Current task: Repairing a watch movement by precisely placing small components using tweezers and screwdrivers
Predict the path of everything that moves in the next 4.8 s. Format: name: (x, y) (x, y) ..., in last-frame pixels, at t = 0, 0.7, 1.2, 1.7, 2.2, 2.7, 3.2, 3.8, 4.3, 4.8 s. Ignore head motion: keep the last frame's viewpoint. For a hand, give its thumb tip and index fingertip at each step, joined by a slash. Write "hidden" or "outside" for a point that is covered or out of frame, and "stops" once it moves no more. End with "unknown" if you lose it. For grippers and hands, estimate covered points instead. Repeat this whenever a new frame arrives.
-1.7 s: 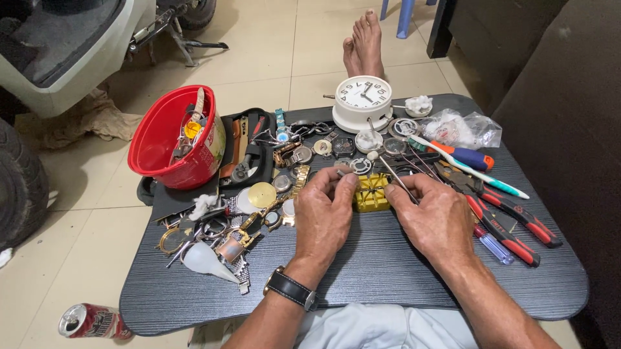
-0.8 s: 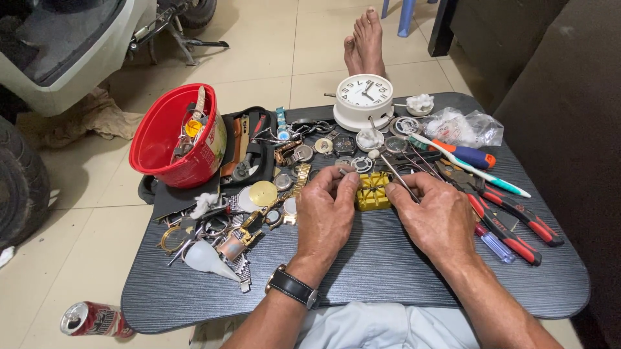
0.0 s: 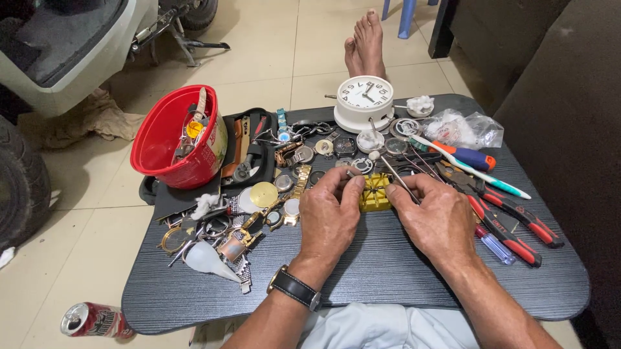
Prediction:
small metal watchmaker's hammer: (395, 174) (395, 174) (395, 175) (394, 175) (400, 177) (414, 170) (413, 171) (414, 169) (405, 176) (389, 179)
small metal pin punch: (349, 174) (348, 174) (351, 174) (364, 174) (372, 178) (374, 176) (374, 176) (371, 179) (369, 181) hidden
left hand: (358, 178)/(361, 175) (357, 176)/(362, 176) (358, 177)/(363, 176) (365, 176)/(369, 176) (373, 184)/(369, 192) (373, 184)/(369, 190) (374, 185)/(370, 189) (376, 188)/(373, 193) (369, 186)/(370, 182) (371, 184)/(365, 183)
right hand: (394, 188)/(395, 185) (394, 188)/(396, 186) (394, 188)/(396, 186) (395, 185)/(397, 186) (412, 194)/(409, 191) (424, 190)/(423, 180) (421, 190)/(420, 182) (423, 189)/(422, 187) (412, 188)/(413, 187) (395, 188)/(398, 187)

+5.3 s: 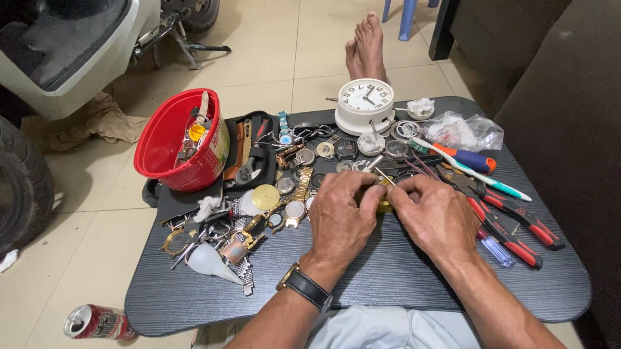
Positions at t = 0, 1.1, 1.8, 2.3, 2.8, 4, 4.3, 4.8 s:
small metal watchmaker's hammer: (389, 180) (388, 181) (394, 181) (392, 182) (401, 176) (391, 181) stops
left hand: (379, 187)/(378, 181) (338, 178)/(348, 159) (358, 191)/(363, 185) (362, 194)/(364, 189) (362, 193)/(362, 187) (390, 195)/(369, 186) (368, 187)/(371, 183) (354, 191)/(366, 188)
right hand: (392, 189)/(397, 191) (388, 191)/(396, 196) (393, 189)/(396, 191) (391, 191)/(396, 193) (415, 191)/(406, 182) (399, 196)/(392, 187) (394, 197)/(389, 188) (399, 200)/(394, 192)

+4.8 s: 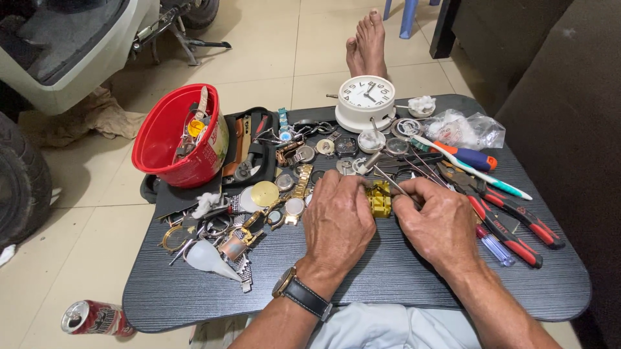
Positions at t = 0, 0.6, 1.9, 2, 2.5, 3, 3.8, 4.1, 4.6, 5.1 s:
small metal watchmaker's hammer: (392, 181) (392, 181) (391, 180) (395, 176) (397, 176) (395, 176) (396, 176) (395, 177) (398, 170) (402, 172)
small metal pin punch: hidden hidden hidden (332, 172) (347, 174) (350, 175) (349, 175) (353, 177) (363, 177) hidden
left hand: (354, 188)/(365, 185) (355, 189)/(361, 188) (338, 183)/(325, 146) (336, 181)/(335, 161) (353, 177)/(355, 170) (355, 177)/(359, 173) (355, 179)/(359, 176) (357, 179)/(361, 177) (364, 179)/(368, 179) (378, 186)/(376, 187)
right hand: (399, 198)/(394, 190) (405, 194)/(398, 188) (405, 196)/(400, 187) (407, 194)/(402, 182) (404, 186)/(402, 184) (404, 189)/(404, 187) (404, 188)/(403, 185) (404, 188)/(401, 185) (410, 178)/(405, 180) (411, 182)/(409, 188)

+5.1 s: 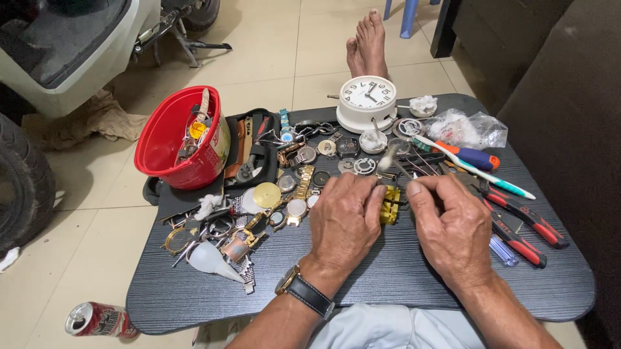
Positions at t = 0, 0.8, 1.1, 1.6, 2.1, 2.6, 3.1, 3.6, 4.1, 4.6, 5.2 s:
small metal watchmaker's hammer: (405, 173) (423, 171) (416, 174) (421, 179) (409, 182) (423, 176) (410, 179) (403, 186) stops
left hand: (381, 186)/(379, 188) (380, 189)/(377, 188) (379, 189)/(375, 194) (380, 190)/(374, 196) (379, 189)/(375, 195) (370, 186)/(361, 207) (374, 185)/(363, 207) (373, 185)/(364, 207) (366, 183)/(368, 200) (368, 185)/(373, 192) (369, 185)/(374, 186)
right hand: (414, 182)/(412, 188) (435, 187)/(432, 179) (425, 195)/(417, 188) (429, 200)/(425, 202) (416, 198)/(410, 198) (431, 191)/(428, 196) (420, 192)/(418, 201) (412, 196)/(412, 199) stops

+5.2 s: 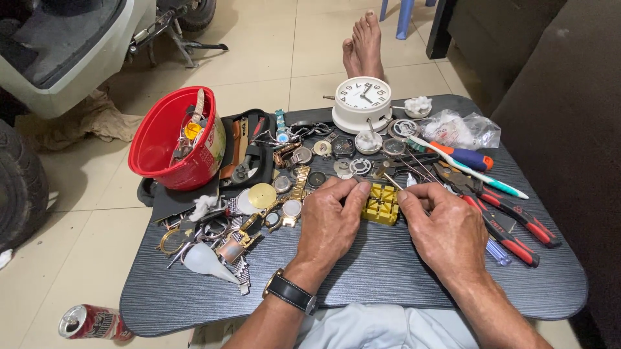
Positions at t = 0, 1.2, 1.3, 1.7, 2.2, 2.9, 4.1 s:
left hand: (363, 186)/(368, 186) (363, 185)/(370, 185) (363, 186)/(369, 186) (366, 186)/(375, 187) (376, 195)/(375, 199) (376, 198)/(380, 191) (353, 181)/(359, 178)
right hand: (406, 194)/(407, 194) (406, 194)/(408, 194) (406, 194)/(408, 194) (406, 195)/(408, 194) (411, 200)/(408, 191) (417, 201)/(413, 195) (403, 191)/(404, 192)

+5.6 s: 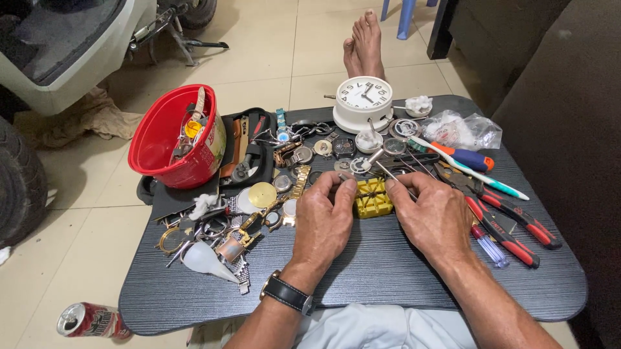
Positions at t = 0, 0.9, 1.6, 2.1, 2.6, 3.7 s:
small metal pin punch: (343, 177) (343, 177) (345, 178) (344, 178) (349, 180) (366, 176)
left hand: (347, 180)/(354, 182) (349, 180)/(355, 182) (348, 181)/(358, 182) (348, 181)/(355, 181) (350, 181)/(359, 180) (366, 185)/(370, 184)
right hand: (395, 181)/(394, 180) (397, 181)/(394, 180) (395, 182)/(394, 181) (397, 181)/(394, 182) (396, 182)/(394, 182) (403, 192)/(400, 191)

